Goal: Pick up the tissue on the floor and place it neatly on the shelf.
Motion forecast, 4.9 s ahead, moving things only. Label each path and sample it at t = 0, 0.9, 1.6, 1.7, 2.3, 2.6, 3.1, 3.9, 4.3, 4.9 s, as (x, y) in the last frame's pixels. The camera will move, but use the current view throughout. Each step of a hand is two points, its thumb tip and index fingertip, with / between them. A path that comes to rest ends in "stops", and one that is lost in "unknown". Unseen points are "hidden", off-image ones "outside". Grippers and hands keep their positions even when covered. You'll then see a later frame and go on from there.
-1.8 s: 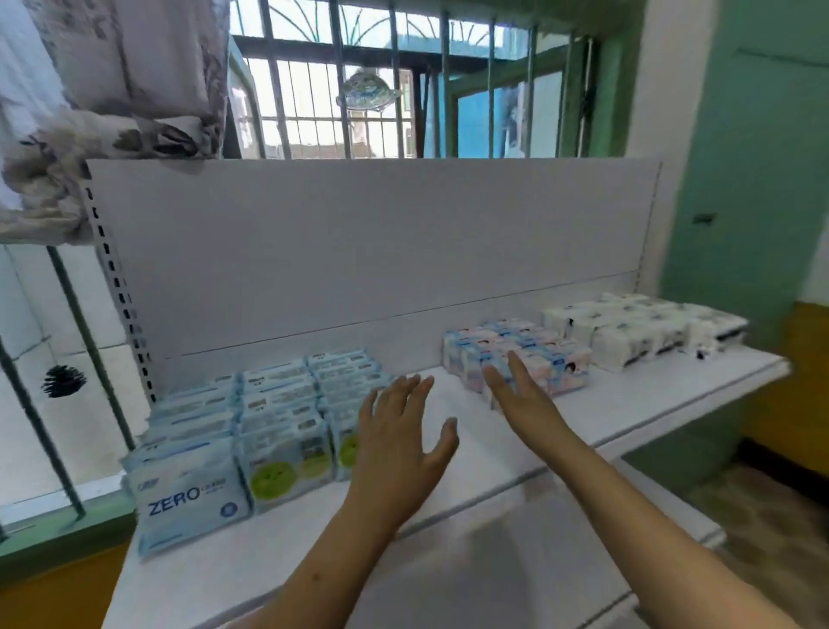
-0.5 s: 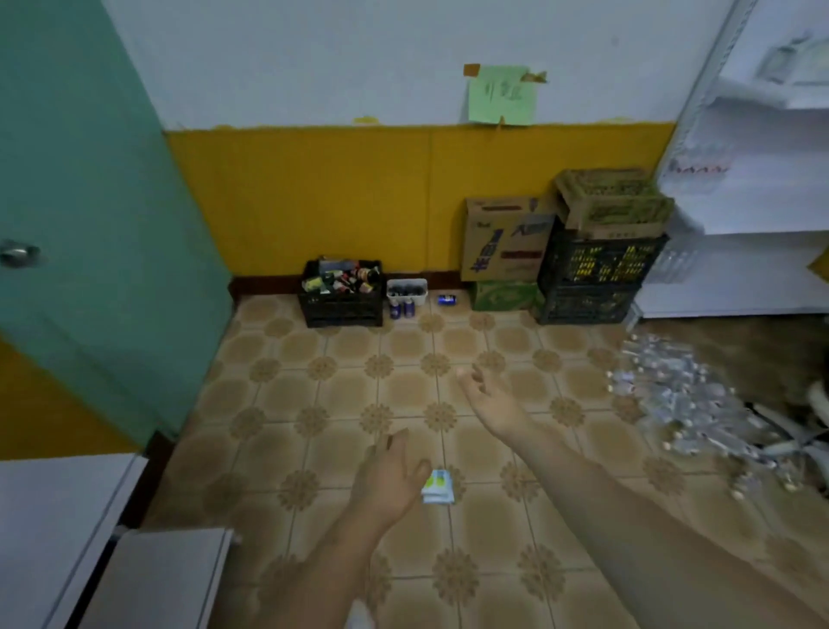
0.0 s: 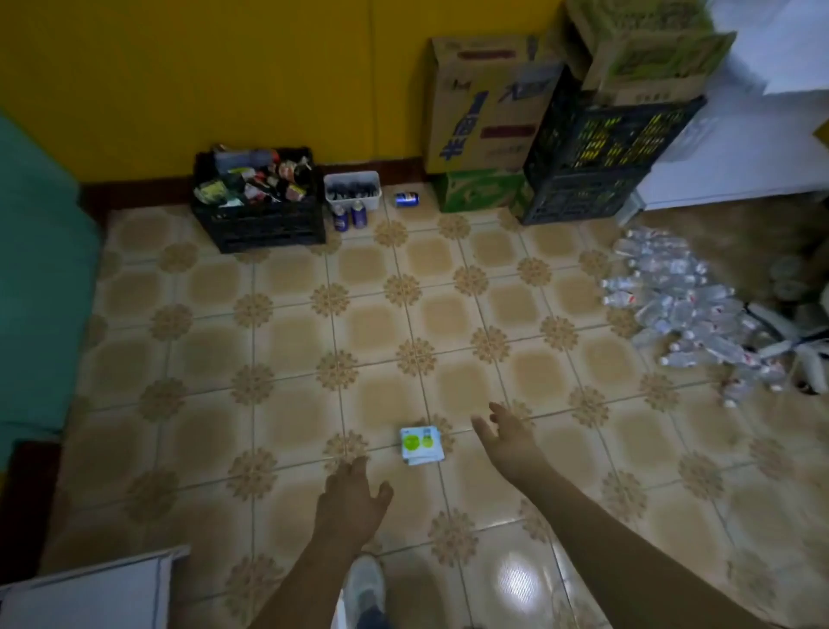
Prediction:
light blue tissue pack with green circles: (420, 441) (419, 439) (281, 210) (161, 167) hidden hidden hidden hidden hidden hidden
light blue tissue pack with green circles: (425, 459) (423, 461) (308, 264) (265, 356) hidden hidden hidden hidden hidden hidden
left hand: (386, 480)/(363, 454) (404, 444)/(410, 448) (251, 195)/(270, 210) (101, 140)/(140, 169) unknown
right hand: (473, 417)/(491, 403) (418, 434)/(424, 444) (307, 198)/(325, 200) (191, 135)/(225, 148) unknown

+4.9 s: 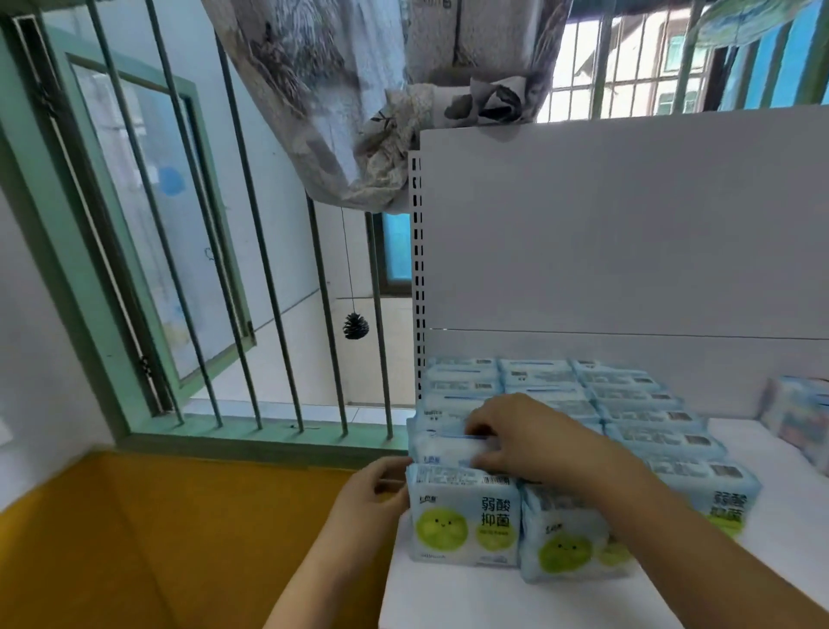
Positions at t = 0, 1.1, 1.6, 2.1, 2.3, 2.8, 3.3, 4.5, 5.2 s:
light blue tissue pack with green circles: (451, 449) (441, 339) (415, 390) (458, 448) stops
light blue tissue pack with green circles: (443, 423) (443, 423) (443, 423) (443, 423) (455, 419) (453, 392) (474, 329) (456, 427) (456, 427)
light blue tissue pack with green circles: (448, 405) (448, 405) (448, 405) (448, 405) (448, 405) (448, 405) (448, 405) (465, 401) (449, 350)
left hand: (422, 480)/(425, 461) (429, 406)/(415, 355) (404, 409)/(397, 374) (430, 438)/(429, 424) (409, 426)/(411, 428) (415, 412)/(415, 395) (482, 383)/(462, 349) (409, 404)/(415, 402) (422, 370)/(415, 357)
right hand: (467, 453)/(464, 436) (467, 338)/(459, 310) (473, 338)/(462, 332) (462, 419)/(452, 405) (475, 429)/(463, 409) (468, 372)/(467, 361) (482, 317)/(481, 298) (472, 393)/(466, 389) (479, 342)/(485, 339)

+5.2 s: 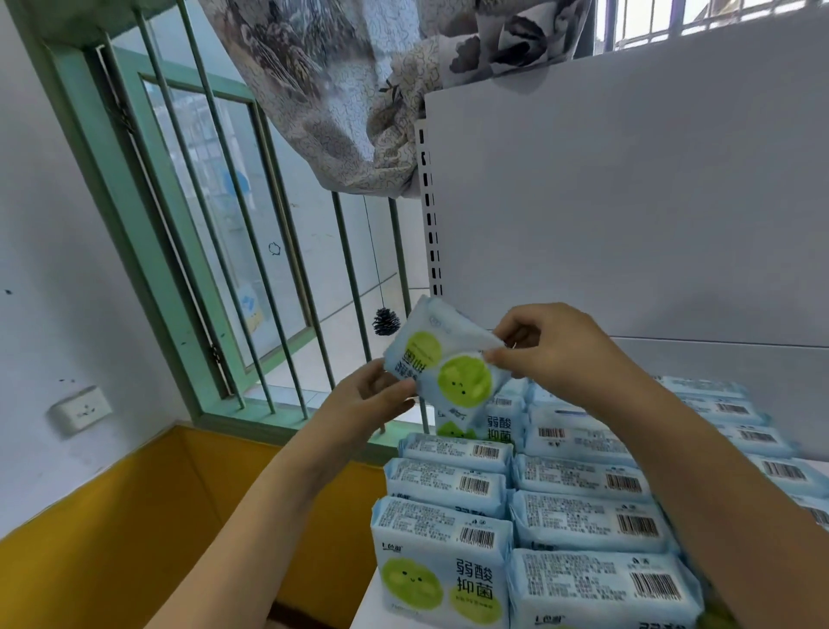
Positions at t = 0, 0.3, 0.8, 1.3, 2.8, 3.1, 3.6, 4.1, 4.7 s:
light blue tissue pack with green circles: (447, 359) (428, 331) (453, 403) (465, 425) stops
light blue tissue pack with green circles: (461, 384) (461, 384) (461, 384) (461, 384) (462, 325) (449, 321) (439, 312) (439, 316) (465, 374)
left hand: (413, 382)/(414, 364) (417, 345)/(420, 325) (439, 407)/(441, 377) (438, 402)/(448, 395) (440, 342)/(437, 323) (442, 337)/(439, 301) (419, 315)/(438, 308) (428, 302)/(435, 286) (440, 357)/(443, 345)
right hand: (482, 351)/(490, 348) (478, 339)/(483, 333) (472, 389)/(470, 365) (502, 411)/(499, 408) (515, 306)/(509, 328) (483, 307)/(483, 324) (483, 300)/(477, 299) (465, 302)/(479, 258) (493, 392)/(496, 373)

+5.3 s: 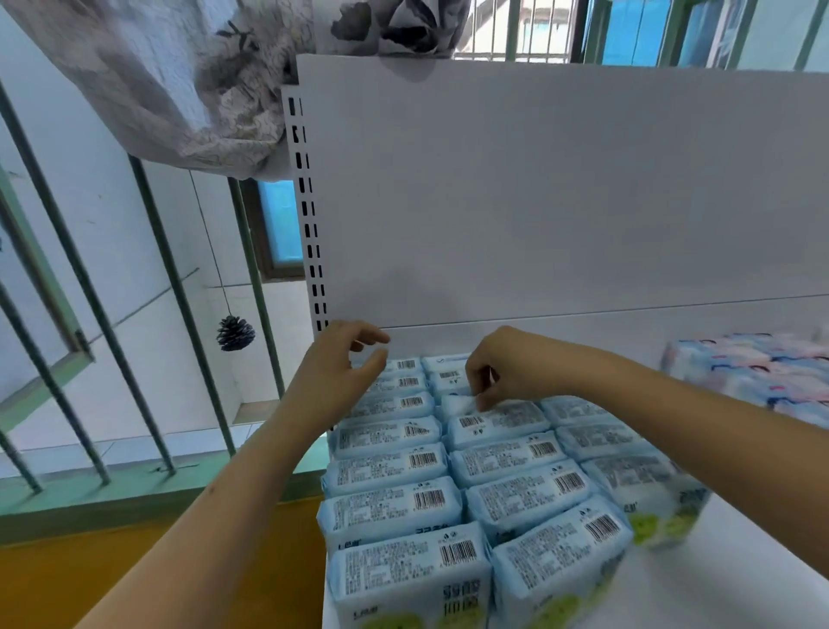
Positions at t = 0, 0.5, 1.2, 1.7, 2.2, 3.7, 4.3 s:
light blue tissue pack with green circles: (474, 403) (462, 312) (499, 366) (478, 387) stops
light blue tissue pack with green circles: (497, 423) (497, 423) (497, 423) (497, 423) (495, 424) (494, 394) (495, 426)
left hand: (385, 345)/(388, 336) (462, 348)/(447, 320) (476, 379)/(468, 340) (468, 396)/(464, 368) (456, 375)/(460, 376) (474, 394)/(479, 361) (454, 366)/(451, 362)
right hand: (473, 403)/(479, 395) (502, 315)/(507, 314) (513, 358)/(505, 336) (494, 390)/(486, 372) (491, 417)/(488, 406) (519, 365)/(519, 352) (511, 371)/(512, 375)

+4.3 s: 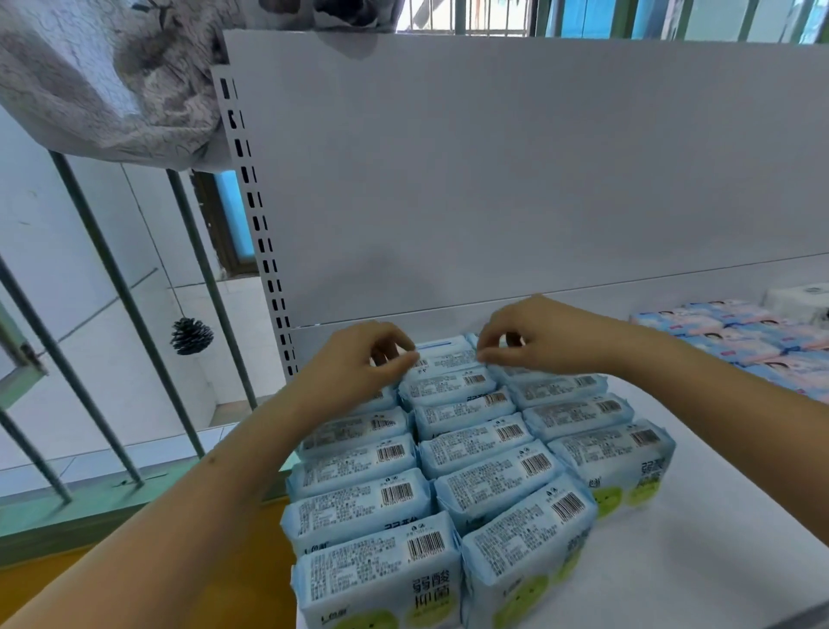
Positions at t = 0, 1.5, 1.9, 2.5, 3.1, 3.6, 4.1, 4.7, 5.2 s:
light blue tissue pack with green circles: (440, 362) (460, 285) (440, 310) (432, 331) (441, 367) stops
light blue tissue pack with green circles: (440, 345) (440, 345) (440, 345) (440, 345) (440, 345) (425, 300) (414, 260) (425, 276) (427, 324)
left hand: (419, 356)/(417, 352) (450, 275)/(429, 252) (435, 330)/(424, 291) (407, 383)/(395, 350) (385, 351)/(388, 332) (408, 310)/(395, 268) (404, 283)/(412, 279) (412, 299)/(410, 297) (407, 331)/(399, 314)
right hand: (476, 357)/(477, 360) (470, 259)/(486, 260) (443, 277)/(445, 252) (442, 325)/(441, 306) (429, 340)/(452, 350) (454, 276)/(458, 277) (449, 208)/(422, 215) (468, 265)/(462, 255) (454, 318)/(448, 284)

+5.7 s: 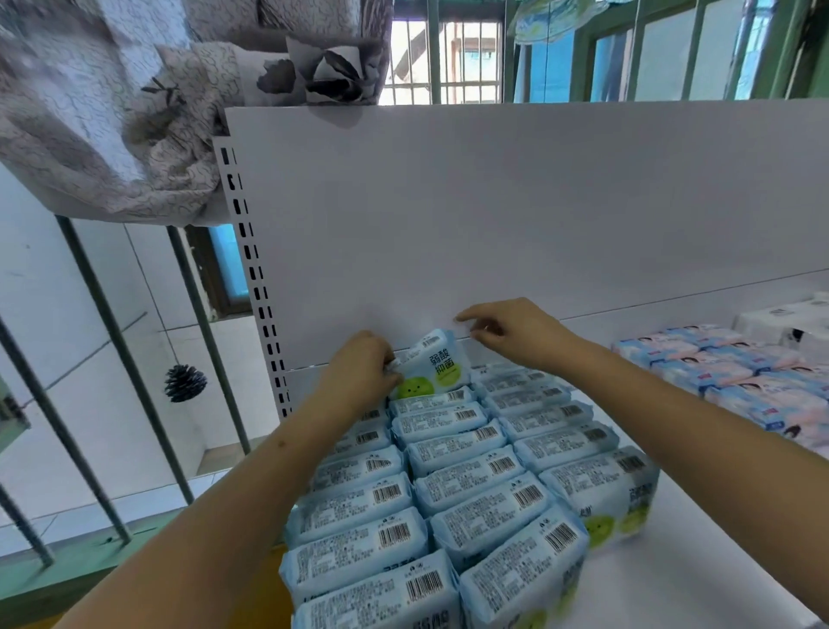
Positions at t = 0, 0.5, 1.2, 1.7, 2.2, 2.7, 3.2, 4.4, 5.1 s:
light blue tissue pack with green circles: (525, 571) (525, 571) (525, 571) (525, 571) (525, 571) (525, 571) (519, 585) (501, 565) (501, 565)
light blue tissue pack with green circles: (429, 367) (435, 386) stops
light blue tissue pack with green circles: (495, 370) (495, 370) (536, 302) (528, 310) (494, 374) stops
left hand: (400, 371)/(386, 369) (402, 390)/(392, 396) (569, 324)/(542, 289) (503, 334)/(499, 295) (452, 381)/(454, 363) (458, 435)/(436, 392) (532, 621)/(514, 456) (264, 558)/(329, 535) (298, 489)/(349, 488)
right hand: (472, 332)/(455, 316) (513, 368)/(512, 363) (541, 249)/(544, 272) (541, 309)/(539, 282) (516, 359)/(520, 336) (515, 405)/(531, 374) (595, 521)/(576, 419) (634, 442)/(638, 392) (590, 382)/(548, 405)

